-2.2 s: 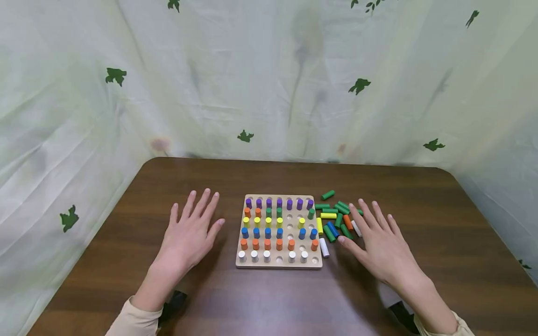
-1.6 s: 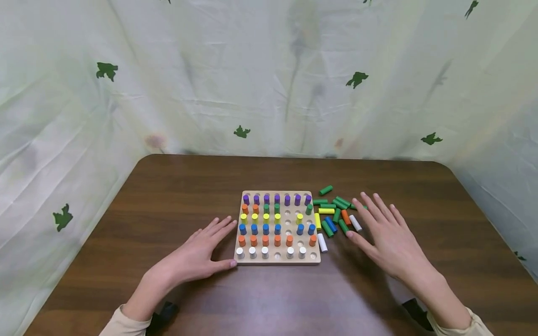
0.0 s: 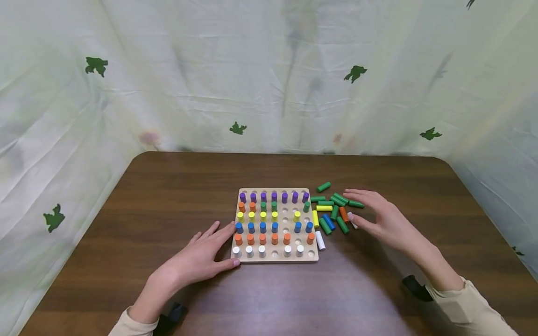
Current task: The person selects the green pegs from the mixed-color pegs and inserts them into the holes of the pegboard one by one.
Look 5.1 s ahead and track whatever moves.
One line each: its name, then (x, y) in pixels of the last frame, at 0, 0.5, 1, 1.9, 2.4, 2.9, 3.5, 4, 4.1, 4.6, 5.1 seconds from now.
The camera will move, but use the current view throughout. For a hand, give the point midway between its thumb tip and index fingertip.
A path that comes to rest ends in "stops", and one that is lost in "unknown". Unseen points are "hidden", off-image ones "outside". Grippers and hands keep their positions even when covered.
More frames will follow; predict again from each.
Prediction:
green peg: (324, 187) (324, 187) (323, 186) (319, 178) (301, 173) (277, 172) (255, 176) (246, 186) stops
right hand: (338, 207) (323, 192) (313, 188) (310, 180) (292, 173) (269, 171) (248, 176) (239, 184) (239, 185) (238, 186) (255, 175)

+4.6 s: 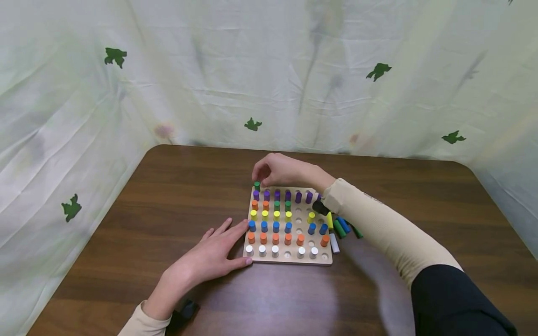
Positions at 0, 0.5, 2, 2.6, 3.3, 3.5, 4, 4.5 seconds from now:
green peg: (333, 200) (333, 200) (330, 200) (330, 189) (305, 175) (293, 173) (271, 178) (270, 185)
right hand: (250, 184) (268, 174) (319, 201) (320, 189) (295, 175) (285, 173) (264, 178) (262, 183)

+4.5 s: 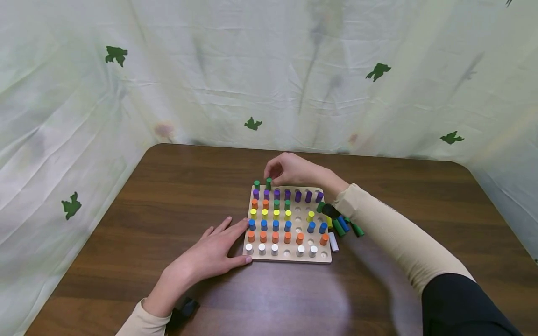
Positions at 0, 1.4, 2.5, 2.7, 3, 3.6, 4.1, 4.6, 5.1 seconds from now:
green peg: (357, 199) (357, 199) (357, 199) (357, 199) (358, 195) (350, 190) (338, 181) (325, 177) (306, 174)
right hand: (261, 182) (283, 179) (339, 188) (343, 191) (345, 193) (338, 189) (325, 179) (313, 175) (295, 173)

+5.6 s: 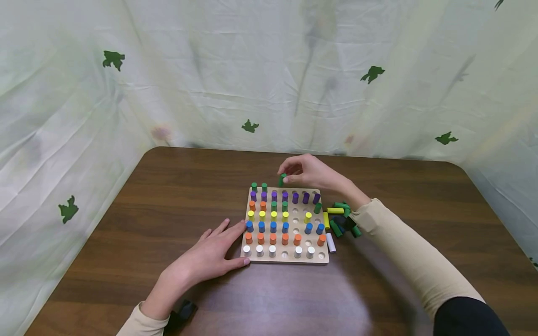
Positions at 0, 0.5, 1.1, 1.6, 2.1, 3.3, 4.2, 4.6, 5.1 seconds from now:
green peg: (352, 202) (352, 202) (352, 202) (352, 202) (352, 202) (351, 202) (342, 188) (329, 184) (309, 184)
right hand: (274, 178) (268, 184) (267, 186) (269, 185) (297, 181) (339, 201) (331, 189) (318, 184) (300, 183)

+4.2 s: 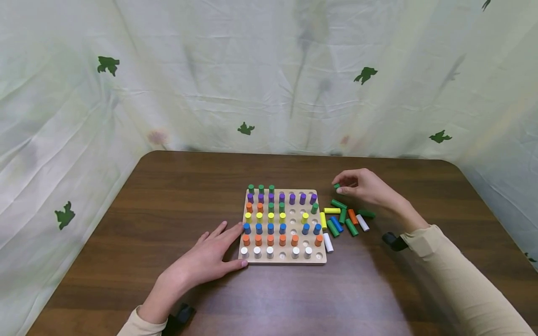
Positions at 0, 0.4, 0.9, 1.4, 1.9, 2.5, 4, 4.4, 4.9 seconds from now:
green peg: (338, 188) (325, 184) (306, 184) (291, 186) (283, 187) stops
right hand: (327, 189) (315, 184) (297, 184) (283, 185) (276, 186) (274, 189) (322, 195) (325, 201) (326, 201)

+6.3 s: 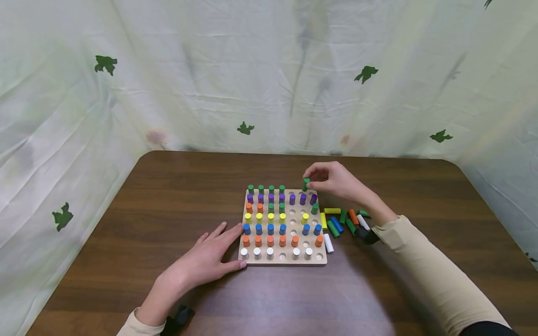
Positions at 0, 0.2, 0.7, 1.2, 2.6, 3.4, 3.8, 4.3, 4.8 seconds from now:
green peg: (305, 185) (299, 188) (293, 188) stops
green peg: (343, 217) (343, 217) (343, 217) (343, 217) (343, 217) (346, 218) (345, 211) (342, 199) (332, 191)
right hand: (298, 184) (293, 186) (286, 187) (285, 189) (334, 212) (335, 221) (335, 213) (331, 199) (322, 192)

